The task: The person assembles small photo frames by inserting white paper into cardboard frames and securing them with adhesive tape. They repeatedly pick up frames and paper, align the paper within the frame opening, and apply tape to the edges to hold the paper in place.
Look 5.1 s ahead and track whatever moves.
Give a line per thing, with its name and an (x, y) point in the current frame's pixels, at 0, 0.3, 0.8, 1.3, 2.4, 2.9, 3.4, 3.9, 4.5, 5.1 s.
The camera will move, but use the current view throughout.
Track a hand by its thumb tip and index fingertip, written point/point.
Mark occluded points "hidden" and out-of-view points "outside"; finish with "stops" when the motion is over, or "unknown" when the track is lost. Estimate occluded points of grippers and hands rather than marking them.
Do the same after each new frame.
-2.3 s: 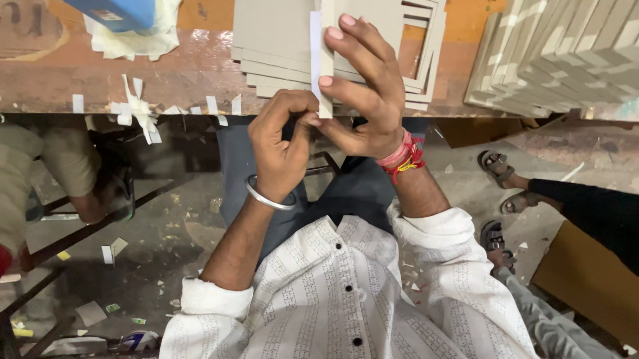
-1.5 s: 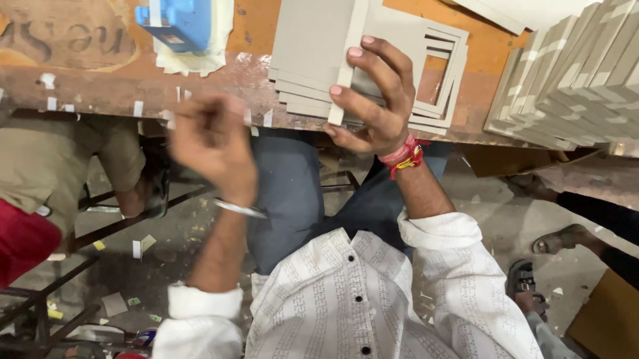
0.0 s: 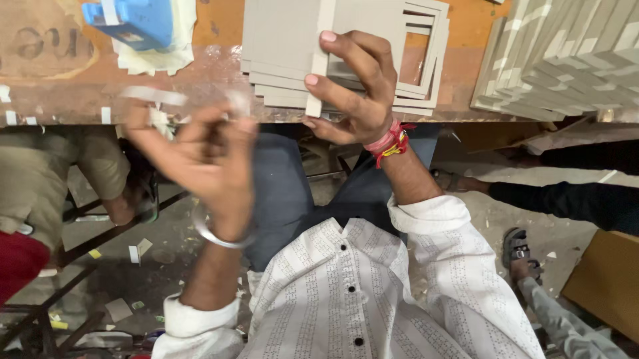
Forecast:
folded grey cardboard frame with window: (321, 52) (324, 63) (327, 57) (317, 51) (389, 21) (375, 47) (377, 60) (392, 42) (374, 46) (378, 40)
strip of white tape: (240, 103) (318, 120) (320, 107) (309, 104) hidden hidden hidden hidden hidden hidden
strip of white tape: (155, 96) (247, 109) (251, 87) (238, 73) (282, 149) (282, 129) (300, 97) (339, 42) (336, 126) (354, 96)
left hand: (236, 116)/(160, 108) (318, 130)/(255, 109) (318, 118)/(260, 84) (311, 121)/(243, 75) (309, 157)/(284, 142) (334, 138)/(286, 121) (353, 124)/(299, 80) (349, 105)/(339, 41) (324, 125)/(325, 124) (349, 109)/(344, 123)
right hand: (301, 114)/(310, 79) (309, 122)/(315, 83) (309, 114)/(319, 81) (314, 120)/(313, 75) (341, 108)/(341, 86) (343, 113)/(357, 109) (351, 124)/(357, 118) (355, 113)/(372, 88) (346, 111)/(363, 86) (352, 110)/(366, 86)

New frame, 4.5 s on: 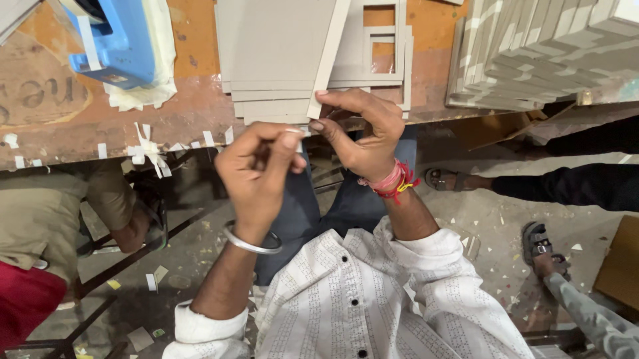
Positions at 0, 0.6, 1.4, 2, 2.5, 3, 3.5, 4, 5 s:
folded grey cardboard frame with window: (329, 55) (331, 49) (328, 53) (300, 85) (328, 193) (345, 183) (366, 188) (279, 84) (280, 80)
strip of white tape: (302, 133) (316, 102) (315, 112) hidden hidden hidden hidden hidden hidden
left hand: (289, 132)/(292, 132) (312, 115)/(311, 130) (307, 85)/(293, 70) (267, 152)/(264, 150) (320, 192)/(317, 182) (323, 187)/(317, 189) (338, 195)/(328, 180) (277, 107)/(200, 73) (259, 125)/(257, 114)
right hand: (313, 118)/(323, 92) (319, 117)/(326, 92) (316, 122)/(328, 94) (392, 129)/(439, 95) (338, 173)/(344, 151) (359, 172)/(353, 147) (384, 169)/(377, 156) (311, 112)/(298, 107) (301, 130)/(304, 115)

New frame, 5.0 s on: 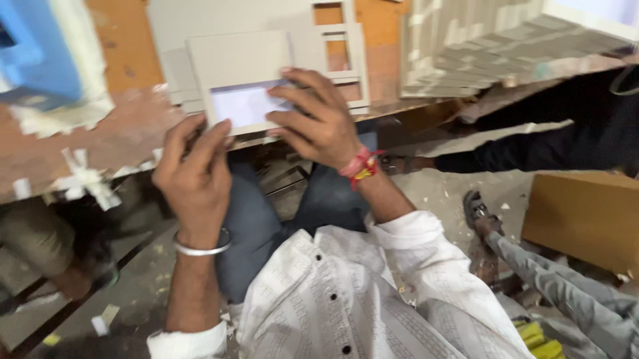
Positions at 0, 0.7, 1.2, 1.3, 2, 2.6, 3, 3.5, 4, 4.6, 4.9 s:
strip of white tape: hidden hidden hidden hidden hidden hidden outside outside outside (149, 156) (114, 142)
strip of white tape: hidden hidden hidden hidden hidden hidden hidden hidden (46, 145) (175, 138) (165, 136)
left hand: (226, 132)/(225, 121) (225, 144)/(224, 130) (230, 141)/(226, 127) (226, 148)/(214, 128) outside outside (7, 112)/(7, 116) outside (51, 153)/outside (217, 151)/(136, 151) (214, 145)/(105, 146)
right hand: (273, 134)/(276, 118) (280, 136)/(266, 83) (282, 138)/(268, 88) (282, 136)/(265, 87) (275, 134)/(255, 83) (275, 132)/(253, 84) (273, 133)/(252, 84) (271, 134)/(253, 86) (273, 138)/(254, 90) (273, 144)/(250, 95) (275, 143)/(250, 93)

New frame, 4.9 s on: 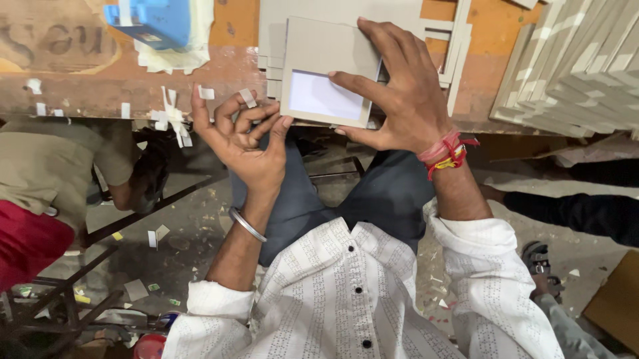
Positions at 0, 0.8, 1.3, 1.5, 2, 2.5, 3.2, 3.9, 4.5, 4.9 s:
folded grey cardboard frame with window: (329, 72) (332, 68) (331, 69) (331, 78) (321, 105) (352, 147) (357, 79) (346, 63) (345, 72) (341, 83)
strip of white tape: (206, 93) (244, 104) (274, 98) (271, 105) (249, 125) (253, 151) (224, 52) (294, 56) (293, 89) (339, 129)
strip of white tape: (248, 98) (300, 125) (316, 116) (317, 123) (305, 145) (338, 193) (314, 56) (311, 53) (308, 52) (303, 69)
left hand: (287, 117)/(198, 94) (298, 130)/(238, 103) (318, 118)/(273, 94) (316, 132)/(269, 105) (307, 147)/(244, 122) (300, 179)/(246, 141) (296, 74)/(215, 34) (310, 110)/(284, 46) (311, 121)/(287, 85) (339, 136)/(340, 145)
right hand: (343, 128)/(335, 75) (344, 122)/(341, 72) (345, 125)/(341, 72) (348, 129)/(342, 75) (338, 161)/(335, 112) (356, 204)/(374, 152) (363, 175)/(408, 136) (348, 124)/(352, 56) (359, 130)/(365, 80) (357, 136)/(362, 92)

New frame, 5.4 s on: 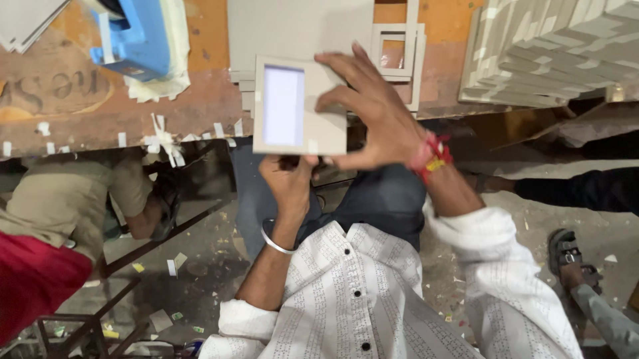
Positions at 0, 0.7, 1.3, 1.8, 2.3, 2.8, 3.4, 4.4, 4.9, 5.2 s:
folded grey cardboard frame with window: (301, 106) (327, 105) (301, 59) (295, 52) (308, 57) (307, 65) (301, 65) (302, 80) (309, 98) (322, 164)
strip of white tape: (313, 147) (269, 82) (276, 26) (280, 14) (300, 21) (302, 22) (296, 24) (290, 44) (296, 56) (315, 51)
strip of white tape: (258, 96) (324, 63) hidden hidden hidden hidden hidden hidden hidden hidden
strip of white tape: hidden hidden hidden hidden hidden hidden (51, 54) (239, 121) (235, 130) (229, 142)
strip of white tape: hidden hidden hidden hidden hidden hidden hidden (286, 119) (292, 140) (296, 131)
left hand: (311, 149)/(308, 150) (303, 141)/(297, 141) (299, 122)/(278, 91) (269, 101)/(267, 88) (278, 105)/(279, 91) (58, 22)/(67, 20) (73, 57)/(77, 65) (287, 123)/(250, 115) (296, 135)/(236, 118) (305, 165)/(232, 138)
right hand: (333, 157)/(323, 109) (320, 198)/(347, 149) (318, 126)/(328, 57) (317, 102)/(302, 55) (321, 106)/(307, 58) (320, 115)/(307, 63) (316, 112)/(305, 63) (318, 126)/(299, 79) (323, 153)/(312, 97) (352, 224)/(328, 156)

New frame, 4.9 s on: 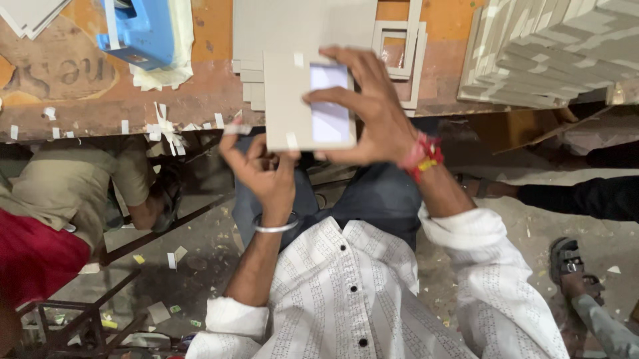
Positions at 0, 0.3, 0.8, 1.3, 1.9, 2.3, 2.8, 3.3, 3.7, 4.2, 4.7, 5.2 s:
folded grey cardboard frame with window: (310, 101) (317, 165) (336, 91) (316, 95) outside outside outside outside outside hidden hidden hidden
flat grey cardboard blank with window: (321, 24) (321, 24) (321, 24) (321, 24) (321, 24) (321, 24) (319, 28) (332, 37) (273, 129) (317, 152) (330, 174) (349, 308)
strip of white tape: (299, 60) (318, 56) (350, 49) (297, 52) outside outside outside hidden hidden hidden hidden hidden
strip of white tape: (238, 129) (230, 141) (247, 104) (274, 130) (298, 153) (294, 150) (317, 155) (325, 155) (206, 157) (232, 152) (246, 148) (338, 244)
strip of white tape: (292, 141) (296, 132) (305, 117) (303, 140) hidden hidden hidden hidden hidden hidden hidden hidden
left hand: (296, 136)/(239, 117) (303, 165)/(233, 136) (296, 124)/(247, 106) (308, 156)/(287, 141) (307, 153)/(301, 148) (307, 155)/(297, 144) (327, 165)/(317, 150) (335, 168)/(326, 149) (263, 158)/(208, 151) (289, 175)/(233, 146) (287, 174)/(258, 141) (320, 288)/(350, 239)
right hand: (321, 155)/(312, 100) (344, 225)/(325, 158) (321, 141)/(336, 93) (341, 146)/(349, 130) outside outside (381, 80)/(381, 64) (390, 105)/(388, 95) (306, 210)/(314, 193) (378, 148)/(387, 126) (398, 168)/(396, 160) (420, 281)/(425, 284)

